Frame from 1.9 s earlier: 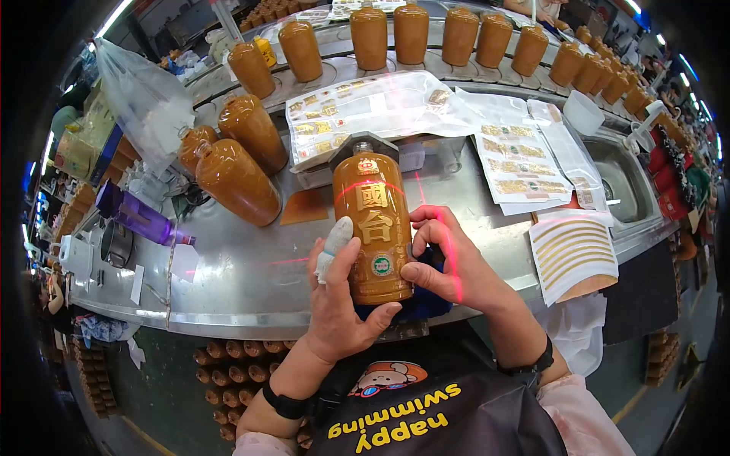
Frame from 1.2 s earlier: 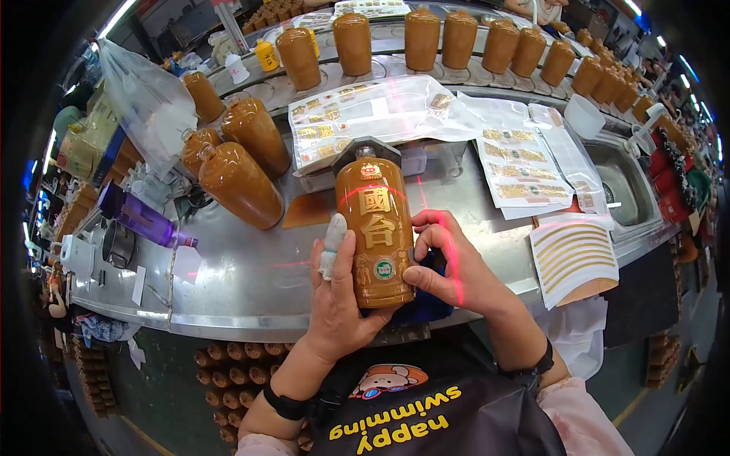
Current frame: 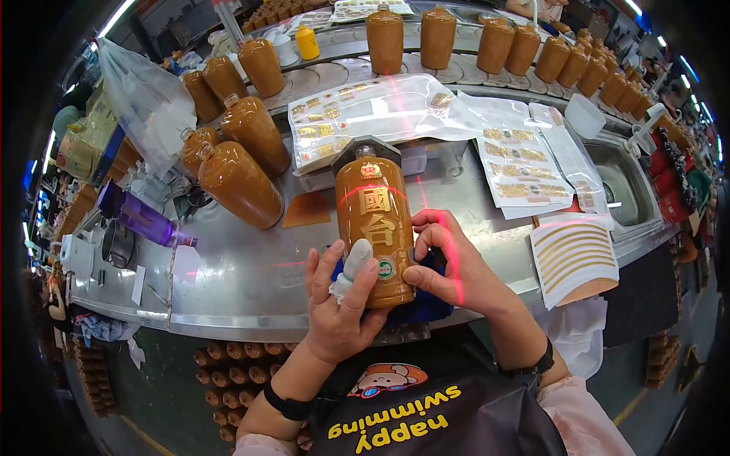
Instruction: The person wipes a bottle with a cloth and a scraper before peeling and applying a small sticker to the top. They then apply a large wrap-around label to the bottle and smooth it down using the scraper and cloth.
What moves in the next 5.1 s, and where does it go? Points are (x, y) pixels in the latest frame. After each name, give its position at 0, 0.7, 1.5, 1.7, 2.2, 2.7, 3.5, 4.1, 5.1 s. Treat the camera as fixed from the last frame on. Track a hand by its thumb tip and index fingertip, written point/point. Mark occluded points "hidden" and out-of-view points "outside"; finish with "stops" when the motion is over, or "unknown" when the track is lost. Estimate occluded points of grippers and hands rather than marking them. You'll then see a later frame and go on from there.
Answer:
green plastic scraper: hidden hidden hidden hidden hidden hidden (458, 244) (442, 257) (418, 255)
small white wiping cloth: (352, 268) (367, 274) (333, 254) (330, 254) stops
left hand: (388, 301)/(377, 264) (395, 303)/(392, 273) (399, 309)/(349, 243) (392, 312)/(339, 245) (392, 311)/(343, 246) (394, 300)/(348, 238) (390, 305)/(342, 243) stops
right hand: (405, 279)/(421, 256) (405, 279)/(422, 255) (414, 265)/(424, 257) (417, 262)/(425, 256) (404, 276)/(411, 260) (424, 276)/(431, 266) (447, 244)/(443, 215) (442, 243)/(440, 225) (417, 271)/(414, 246)

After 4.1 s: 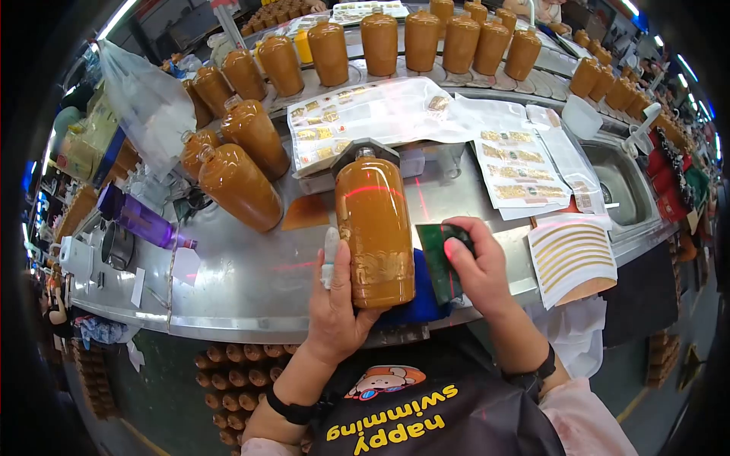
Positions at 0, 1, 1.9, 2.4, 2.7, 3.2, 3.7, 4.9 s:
green plastic scraper: (440, 258) (417, 256) (407, 267) (397, 323) (415, 295) (438, 242) (430, 269) (435, 270)
left hand: (392, 303)/(340, 241) (387, 298)/(338, 241) (393, 303)/(336, 235) (391, 305)/(332, 236) (393, 311)/(334, 234) (371, 257)/(336, 212) (337, 258)/(329, 217) (320, 271)/(329, 229)
right hand: (441, 244)/(438, 226) (416, 272)/(412, 246) (409, 259)/(407, 242) (399, 336)/(381, 320) (409, 308)/(402, 286) (428, 262)/(433, 239) (421, 281)/(426, 263) (428, 277)/(432, 262)

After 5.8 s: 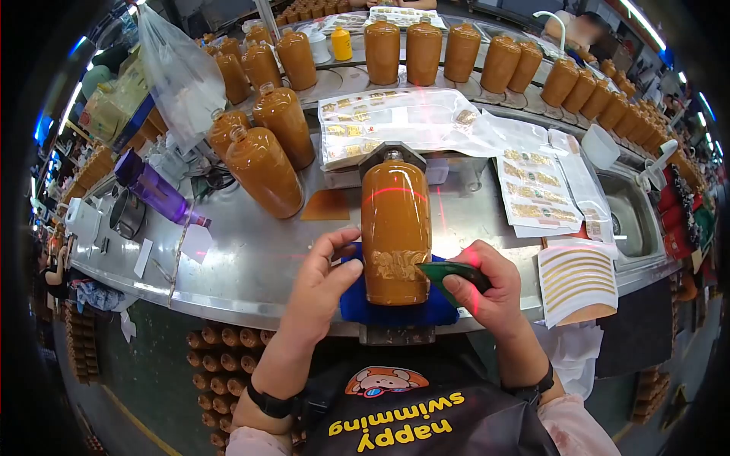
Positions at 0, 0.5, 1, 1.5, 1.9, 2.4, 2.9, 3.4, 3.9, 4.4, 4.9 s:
green plastic scraper: (451, 276) (449, 275) (449, 275) (449, 275) (448, 274) (446, 274) (447, 273) (442, 274) (445, 275) (444, 278) (407, 318)
small white wiping cloth: hidden hidden hidden hidden hidden hidden (343, 256) (343, 257) (344, 258) (344, 256) (343, 233)
left hand: (357, 266)/(355, 230) (368, 273)/(361, 232) (370, 275)/(363, 232) (375, 273)/(361, 232) (373, 281)/(363, 231) (372, 277)/(361, 231) (373, 282)/(364, 230) (373, 278)/(363, 230) (374, 279)/(364, 232) (373, 278)/(362, 233) (363, 277)/(358, 242)

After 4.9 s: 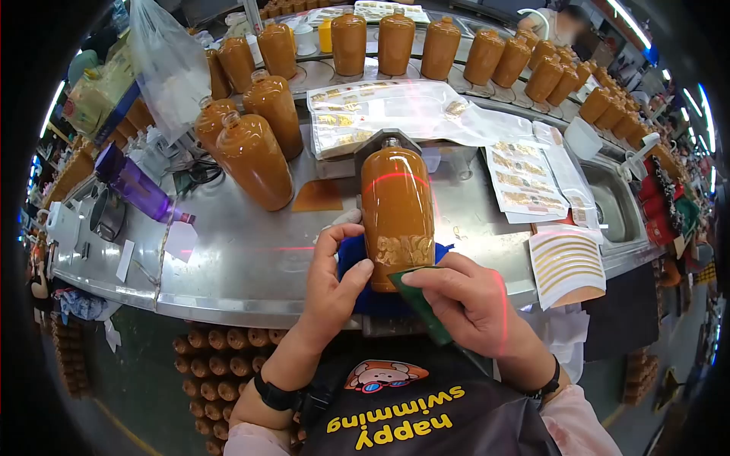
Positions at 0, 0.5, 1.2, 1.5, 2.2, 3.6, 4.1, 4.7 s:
green plastic scraper: (420, 302) (401, 305) (466, 266) (459, 226) hidden (435, 233) (437, 236) (439, 239)
small white wiping cloth: (346, 220) (333, 229) (347, 225) (353, 233) (350, 234) (334, 232) (336, 230) (351, 229)
left hand: (368, 264)/(361, 229) (359, 266)/(357, 252) (377, 259)/(377, 249) (383, 260)/(384, 254) (376, 265)/(376, 254) (348, 247)/(361, 260) (363, 260)/(362, 254) (383, 255)/(384, 250)
right hand: (432, 291)/(412, 273) (415, 293)/(403, 264) (475, 252)/(458, 237) (466, 261)/(439, 238) (418, 273)/(415, 242) (406, 263)/(411, 251) (431, 263)/(424, 244) (414, 273)/(408, 246)

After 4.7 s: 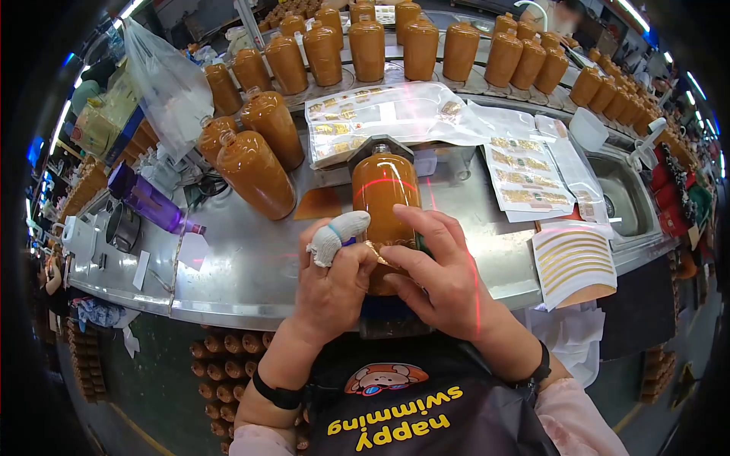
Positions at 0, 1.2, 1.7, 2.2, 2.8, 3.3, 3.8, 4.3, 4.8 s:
green plastic scraper: (422, 243) hidden (457, 240) hidden hidden hidden hidden hidden (453, 241)
small white wiping cloth: (336, 236) (333, 229) (355, 245) (343, 250) (343, 257) (335, 254) (333, 233) (338, 202) hidden
gold wrap-around label: (379, 255) (391, 255) (399, 254) (390, 256) (388, 256) (383, 259) (395, 256) stops
left hand: (369, 260)/(369, 255) (368, 250)/(359, 254) (379, 252)/(369, 227) (361, 254)/(352, 229) (358, 257)/(349, 236) (350, 256)/(344, 231) (342, 248)/(330, 218) (398, 240)/(359, 191) (371, 237)/(351, 199)
right hand: (399, 276)/(389, 251) (415, 267)/(415, 251) (427, 279)/(432, 238) (418, 294)/(434, 230) (415, 297)/(416, 244) (415, 297)/(416, 245) (416, 298)/(417, 244) (415, 297)/(416, 243) (442, 258)/(448, 231)

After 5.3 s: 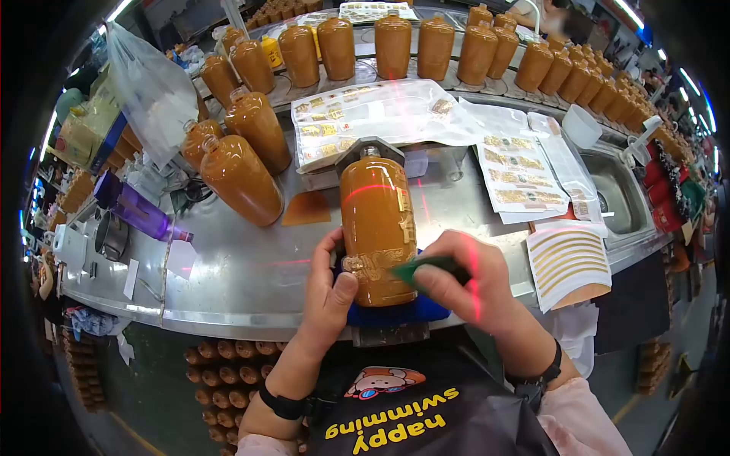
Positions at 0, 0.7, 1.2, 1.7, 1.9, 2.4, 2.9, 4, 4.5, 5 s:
green plastic scraper: (424, 271) (433, 258) (422, 300) (434, 243) (401, 305) (424, 266) (424, 269) (433, 262) (427, 261) (408, 260)
small white wiping cloth: hidden (350, 280) (334, 247) (334, 218) (332, 249) (334, 281) (365, 286) (334, 269) hidden hidden
left hand: (351, 272)/(344, 229) (382, 313)/(360, 271) (373, 305)/(327, 242) (352, 259)/(340, 222) (360, 290)/(339, 242) (369, 308)/(360, 270) (396, 315)/(378, 269) (393, 309)/(341, 252) (387, 303)/(342, 247) (378, 302)/(334, 248)
right hand: (413, 284)/(420, 265) (427, 254)/(436, 242) (413, 318)/(416, 296) (423, 251)/(430, 237) (406, 306)/(408, 287) (424, 247)/(421, 249) (423, 250)/(423, 251) (436, 243)/(434, 250) (428, 245)/(430, 248) (421, 294)/(420, 277)

